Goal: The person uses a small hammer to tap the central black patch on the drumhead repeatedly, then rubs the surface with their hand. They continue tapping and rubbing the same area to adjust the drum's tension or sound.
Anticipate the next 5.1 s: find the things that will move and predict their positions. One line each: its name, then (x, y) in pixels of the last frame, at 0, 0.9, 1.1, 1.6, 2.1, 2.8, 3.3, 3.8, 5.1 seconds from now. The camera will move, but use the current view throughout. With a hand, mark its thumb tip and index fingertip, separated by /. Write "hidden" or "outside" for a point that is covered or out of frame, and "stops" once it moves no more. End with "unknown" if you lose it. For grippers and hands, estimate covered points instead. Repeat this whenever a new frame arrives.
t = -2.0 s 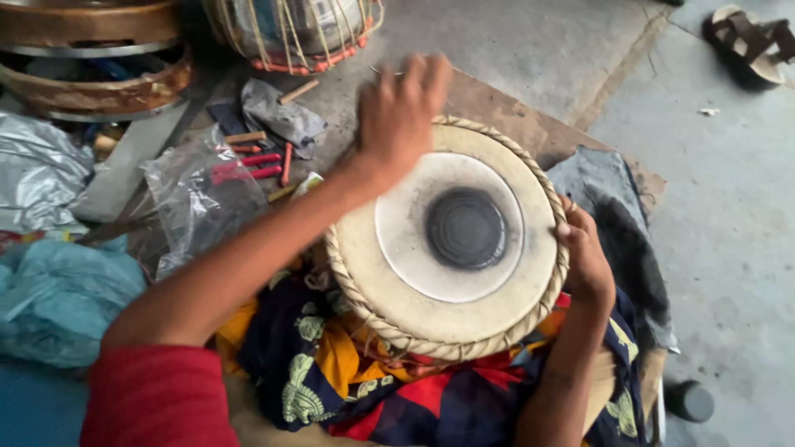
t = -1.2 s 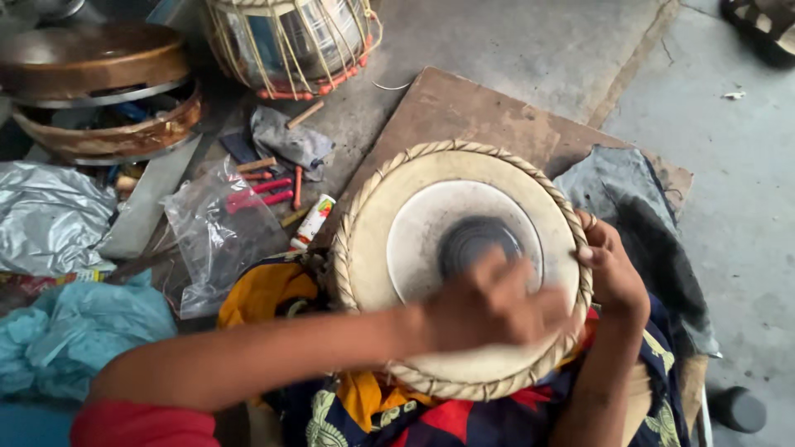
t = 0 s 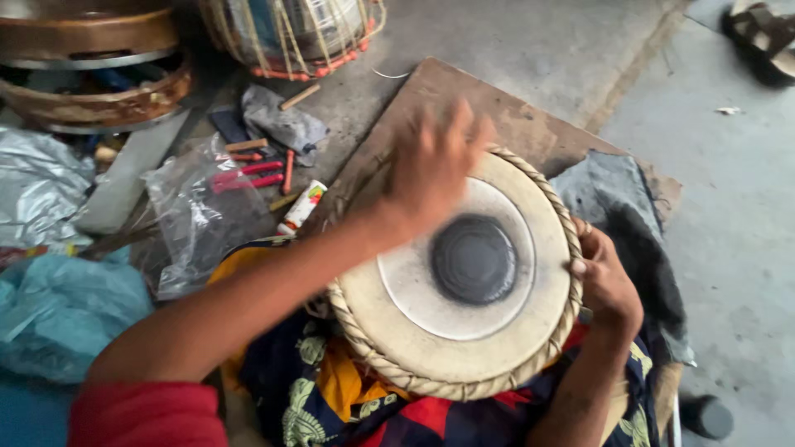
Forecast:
tabla drum with cream head, black patch and braided rim: (455, 269) (457, 257) (454, 266) (451, 267) (451, 257) (452, 263) (468, 255) (463, 251) (451, 249)
left hand: (458, 166)/(481, 132) (466, 155)/(483, 126) (531, 301)/(524, 300) (516, 261)/(518, 257) (496, 246)/(506, 237) (486, 207)/(495, 176) (467, 176)/(495, 152) (453, 139)/(470, 131) (499, 203)/(517, 185)

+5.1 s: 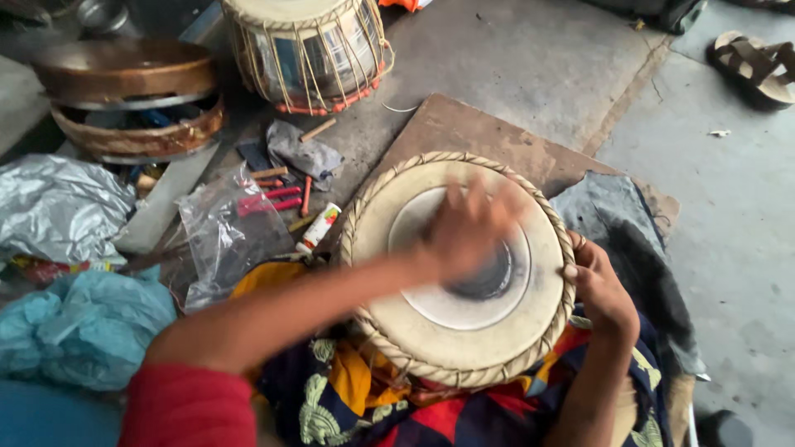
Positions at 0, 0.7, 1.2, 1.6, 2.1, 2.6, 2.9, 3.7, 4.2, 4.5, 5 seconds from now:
tabla drum with cream head, black patch and braided rim: (458, 267) (452, 268) (457, 265) (458, 267) (445, 271) (442, 271) (444, 263) (438, 273) (440, 275) stops
left hand: (502, 220)/(517, 203) (467, 179)/(482, 144) (476, 204)/(490, 165) (510, 199)/(527, 153) (520, 269)/(541, 248) (497, 250)/(519, 235) (461, 149)/(485, 115) (479, 228)/(497, 215) (479, 232)/(497, 215) (444, 248)/(461, 214) (455, 209)/(460, 182)
right hand: (566, 271)/(545, 245) (561, 272)/(538, 245) (566, 270)/(545, 245) (570, 274)/(547, 254) (553, 281)/(537, 256) (552, 280)/(533, 254) (550, 273)/(535, 254) (555, 283)/(534, 258) (558, 284)/(537, 258) (553, 283)/(532, 258) (560, 279)/(539, 255)

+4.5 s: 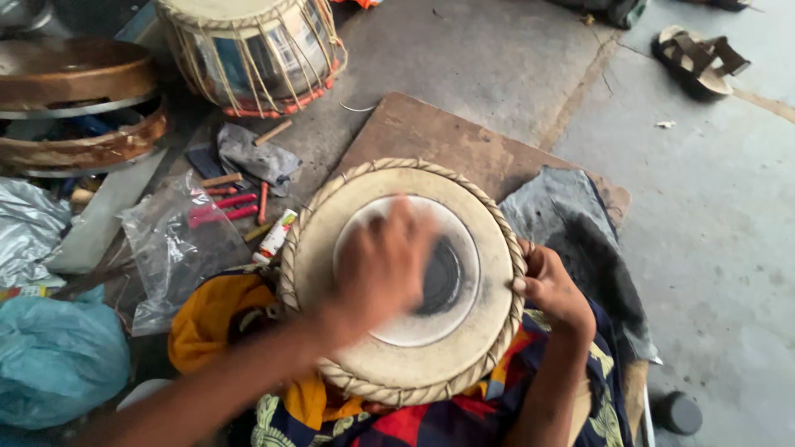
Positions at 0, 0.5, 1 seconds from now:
left hand: (403, 252)/(418, 216) (412, 211)/(416, 184) (390, 185)/(406, 145)

